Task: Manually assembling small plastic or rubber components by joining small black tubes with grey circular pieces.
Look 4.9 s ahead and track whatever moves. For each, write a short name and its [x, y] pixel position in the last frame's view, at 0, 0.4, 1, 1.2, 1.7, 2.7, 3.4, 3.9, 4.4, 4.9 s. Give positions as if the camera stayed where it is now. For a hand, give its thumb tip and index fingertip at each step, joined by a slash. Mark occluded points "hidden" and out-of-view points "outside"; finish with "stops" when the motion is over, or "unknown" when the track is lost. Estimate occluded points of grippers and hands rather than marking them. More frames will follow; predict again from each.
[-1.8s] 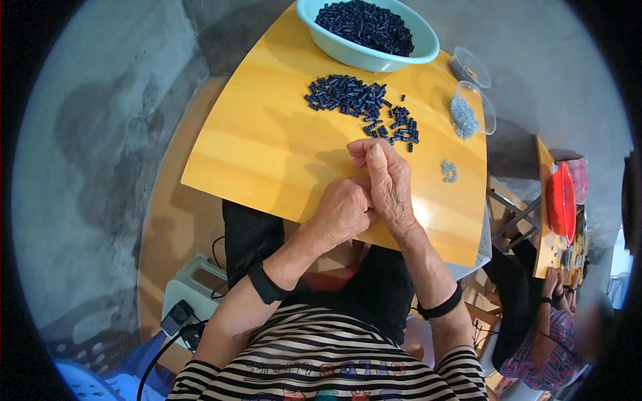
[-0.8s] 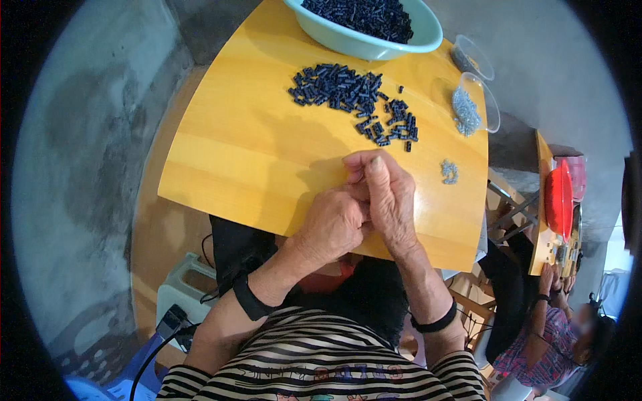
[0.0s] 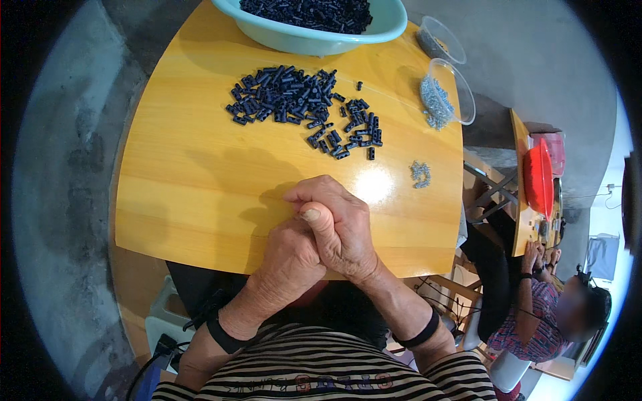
left hand: [342, 242]/[336, 223] [335, 239]/[333, 223] [330, 238]/[324, 227] [328, 239]/[324, 230] [328, 242]/[325, 233] [341, 261]/[335, 255] [331, 278]/[325, 280] [328, 269]/[319, 276] [336, 265]/[331, 271] [330, 258]/[325, 259]
right hand: [299, 209]/[295, 196] [310, 198]/[298, 194] [303, 198]/[298, 191] [301, 200]/[298, 192] [296, 210]/[289, 198] [344, 281]/[355, 238] [328, 291]/[349, 268] [318, 289]/[343, 262] [329, 274]/[353, 261] [325, 269]/[348, 252]

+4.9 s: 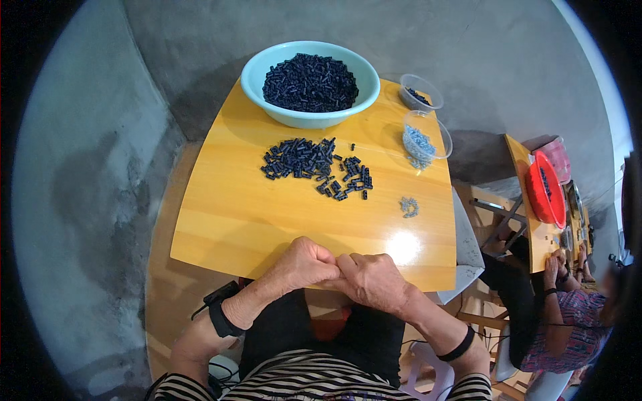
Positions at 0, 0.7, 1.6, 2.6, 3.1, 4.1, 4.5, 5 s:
small black tube: hidden [294, 134] hidden [411, 233] [479, 245] hidden hidden hidden
small black tube: [365, 195] [365, 195] [365, 195] [365, 195] [365, 195] [365, 195] [363, 205] [361, 217]
left hand: [335, 273]/[333, 276] [292, 143]/[289, 144] [295, 102]/[289, 96] [410, 239]/[403, 243] [374, 224]/[373, 218] [344, 204]/[343, 200] [363, 199]/[358, 194] [364, 203]/[360, 204]
right hand: [332, 282]/[349, 268] [381, 236]/[382, 223] [382, 237]/[383, 218] [399, 244]/[416, 225] [480, 247]/[484, 235] [404, 209]/[405, 206] [402, 210]/[403, 207] [415, 225]/[417, 218]

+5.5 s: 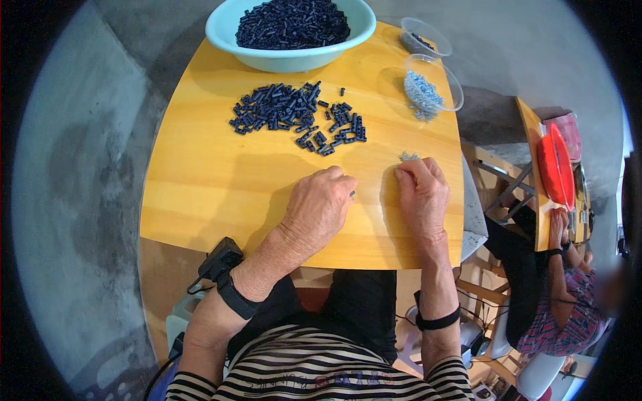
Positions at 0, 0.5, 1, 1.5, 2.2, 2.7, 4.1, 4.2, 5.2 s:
small black tube: [352, 193] [342, 201] [331, 213] [319, 215] [338, 239] [347, 239] [364, 221] stops
left hand: [348, 197]/[349, 188] [337, 202]/[340, 196] [333, 217]/[336, 208] [306, 212]/[318, 204] [330, 238]/[338, 228] [345, 244]/[347, 236] [363, 227]/[362, 218] [363, 228]/[362, 217] unknown
right hand: [406, 173]/[407, 172] [385, 188]/[386, 186] [379, 193]/[382, 192] [380, 189]/[381, 185] [346, 236]/[347, 231] [367, 235]/[364, 226] [381, 220]/[381, 210] [381, 219]/[381, 209] [372, 220]/[374, 213]

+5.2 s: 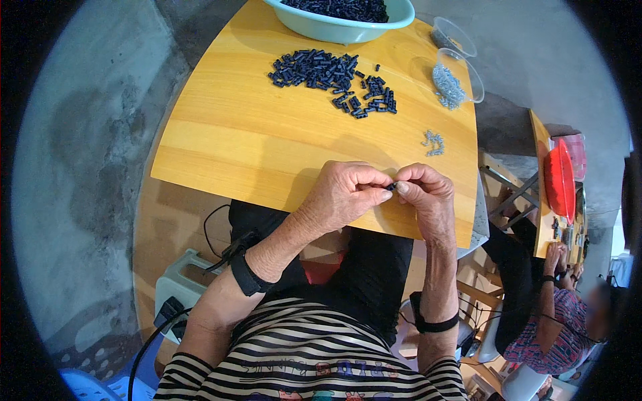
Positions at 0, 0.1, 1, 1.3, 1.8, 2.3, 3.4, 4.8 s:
right hand: [396, 186]/[398, 179] [396, 187]/[398, 179] [403, 183]/[401, 177] [409, 180]/[406, 171] [399, 184]/[398, 172] [395, 186]/[395, 177] [400, 194]/[400, 184] [408, 161]/[406, 153]

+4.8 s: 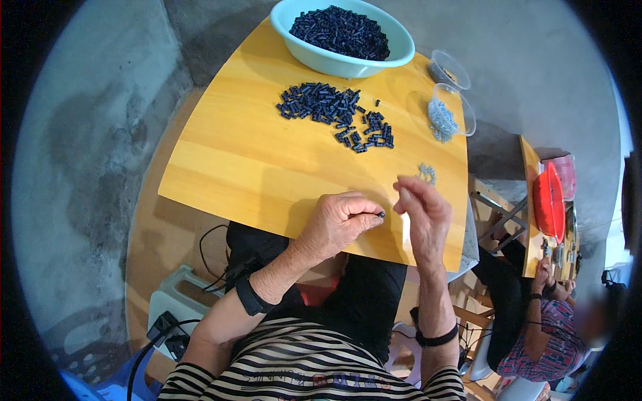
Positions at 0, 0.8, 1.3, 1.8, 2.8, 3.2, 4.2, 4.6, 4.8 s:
small black tube: hidden [384, 166] [399, 213] [397, 215] [407, 221] [403, 219] [393, 215] [390, 218] [386, 219]
left hand: [378, 220]/[379, 215] [380, 219]/[380, 214] [377, 216]/[377, 210] [378, 219]/[379, 213] [376, 222]/[378, 215] [373, 223]/[373, 219] [372, 224]/[373, 217] [374, 231]/[375, 223] [374, 233]/[374, 226]
right hand: [403, 193]/[401, 185] [389, 169]/[389, 169] [407, 211]/[396, 205] [404, 212]/[393, 207] [416, 223]/[405, 208] [415, 222]/[403, 205] [403, 218]/[396, 205] [398, 221]/[394, 209] [394, 221]/[390, 210]

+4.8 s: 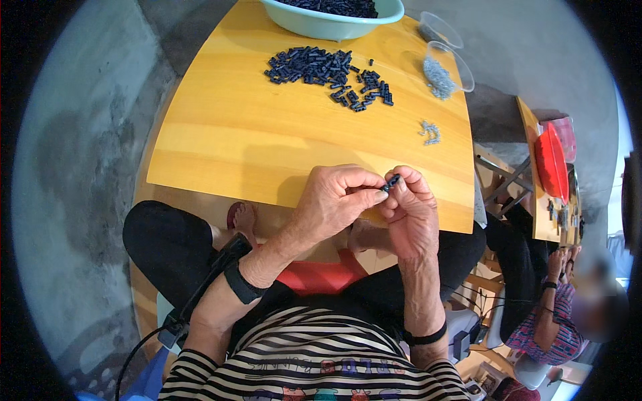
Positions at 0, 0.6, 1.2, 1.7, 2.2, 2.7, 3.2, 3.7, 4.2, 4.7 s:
small black tube: [385, 187] [381, 188] [379, 186] [379, 185] [376, 192] [375, 188] [377, 191] [375, 189] [377, 190] [368, 189]
small grey circular piece: [387, 184] [384, 185] [381, 186] [381, 185] [378, 191] [377, 187] hidden hidden hidden [370, 190]
small black tube: [394, 179] [388, 182] [397, 180] [394, 188] [388, 192] [396, 191] [387, 179] [385, 181] [384, 184] hidden
left hand: [382, 195]/[382, 187] [377, 198]/[377, 190] [375, 192]/[376, 186] [374, 192]/[376, 183] [372, 200]/[374, 191] [370, 195]/[371, 186] [375, 199]/[377, 188] [374, 197]/[375, 187] [373, 200]/[376, 187] [366, 196]/[367, 190]
right hand: [403, 181]/[397, 169] [393, 184]/[391, 172] [404, 179]/[399, 168] [404, 183]/[394, 175] [400, 183]/[385, 184] [407, 189]/[393, 177] [397, 180]/[389, 165] [395, 182]/[389, 166] [396, 185]/[389, 171] [397, 138]/[393, 130]

